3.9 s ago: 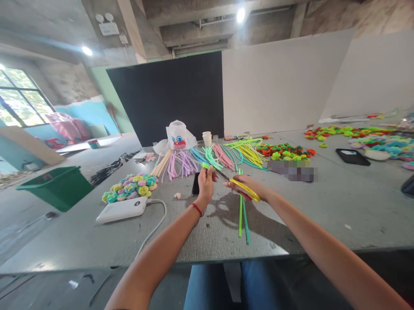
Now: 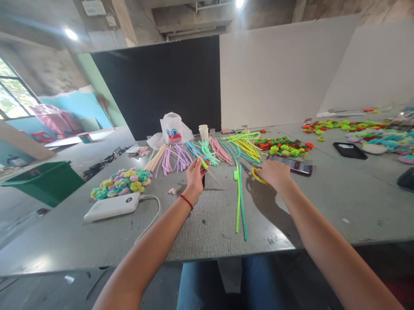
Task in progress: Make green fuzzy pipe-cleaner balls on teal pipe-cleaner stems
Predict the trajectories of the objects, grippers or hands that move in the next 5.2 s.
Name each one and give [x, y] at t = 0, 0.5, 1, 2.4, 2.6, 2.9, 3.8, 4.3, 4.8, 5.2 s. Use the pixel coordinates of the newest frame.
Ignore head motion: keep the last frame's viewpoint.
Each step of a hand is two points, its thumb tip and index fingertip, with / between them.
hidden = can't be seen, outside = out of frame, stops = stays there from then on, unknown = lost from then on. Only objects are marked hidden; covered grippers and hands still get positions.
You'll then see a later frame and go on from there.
red and yellow scissors: [257, 174] [266, 175] stops
clear plastic rod: [213, 176] [217, 173] [219, 174] [221, 160] [220, 176] [216, 176] [206, 178] [210, 184] [221, 164] [220, 164]
green pipe-cleaner coil: [204, 164] [209, 162] [207, 165] [184, 158] [201, 164] [230, 171] [227, 177] stops
lime green pipe cleaner: [239, 202] [239, 202] [239, 202] [239, 202] [239, 202] [239, 202] [239, 202] [259, 183] stops
teal pipe cleaner: [243, 205] [243, 205] [243, 205] [243, 205] [243, 205] [243, 205] [243, 205] [255, 211] stops
left hand: [202, 156]/[204, 158] [208, 158]/[207, 160] [219, 166]/[217, 168] [200, 161]/[198, 164] [211, 169]/[210, 170] [233, 181]/[237, 166] [201, 153]/[207, 158] [217, 168]/[221, 168] [224, 167]/[228, 174] [221, 164]/[223, 178]
right hand: [255, 171]/[264, 169] [220, 181]/[224, 182] [223, 177]/[225, 184] [246, 165]/[250, 171] [245, 158]/[245, 165] [247, 154]/[246, 160] [229, 197]/[221, 183] [231, 179]/[231, 180] [228, 169]/[230, 171] [224, 172]/[228, 176]

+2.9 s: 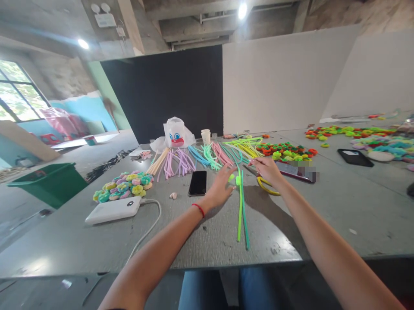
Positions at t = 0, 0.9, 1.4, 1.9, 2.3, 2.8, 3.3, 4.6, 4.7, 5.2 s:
clear plastic rod: [218, 182] [207, 184] [211, 189] [223, 170] [222, 169] [242, 207] hidden [242, 199] [244, 201] [238, 188]
lime green pipe cleaner: [240, 208] [240, 208] [262, 190] [263, 186] [263, 188] [269, 179] [273, 178] [233, 198] [234, 202] [269, 169]
teal pipe cleaner: [245, 212] [245, 212] [257, 219] stops
left hand: [235, 187]/[239, 172] [203, 159]/[208, 163] [219, 173]/[223, 173] [226, 173]/[229, 180] [223, 170]/[225, 184] [242, 207]/[226, 215] [228, 178]/[224, 190] [236, 193]/[222, 206] [238, 199]/[222, 210] [232, 185]/[228, 198]
right hand: [249, 160]/[248, 166] [230, 204]/[223, 189] [233, 185]/[233, 186] [230, 174]/[232, 176] [226, 178]/[230, 182] [236, 198]/[237, 203] [233, 175]/[232, 178] [233, 197]/[237, 198] [234, 199]/[237, 201] [238, 181]/[240, 185]

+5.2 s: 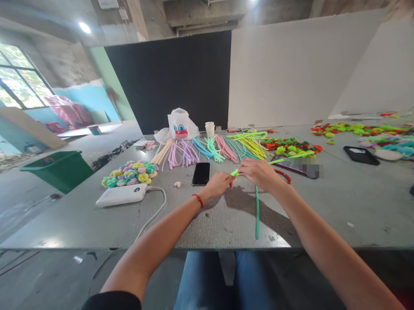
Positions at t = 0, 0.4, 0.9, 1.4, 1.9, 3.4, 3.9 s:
clear plastic rod: [242, 179] [239, 172] [235, 162] [244, 201] hidden [236, 161] [237, 162]
lime green pipe cleaner: [274, 162] [271, 168] [264, 174] [242, 200] [269, 167] [232, 168] [230, 166]
left hand: [236, 177]/[231, 190] [232, 168]/[232, 181] [231, 164]/[229, 178] [242, 198]/[226, 206] [233, 176]/[228, 188] [233, 169]/[231, 176] [229, 169]/[229, 172]
right hand: [242, 173]/[243, 178] [238, 168]/[236, 171] [232, 169]/[236, 171] [242, 197]/[244, 197] [238, 171]/[238, 175] [233, 164]/[233, 167] [230, 164]/[232, 170]

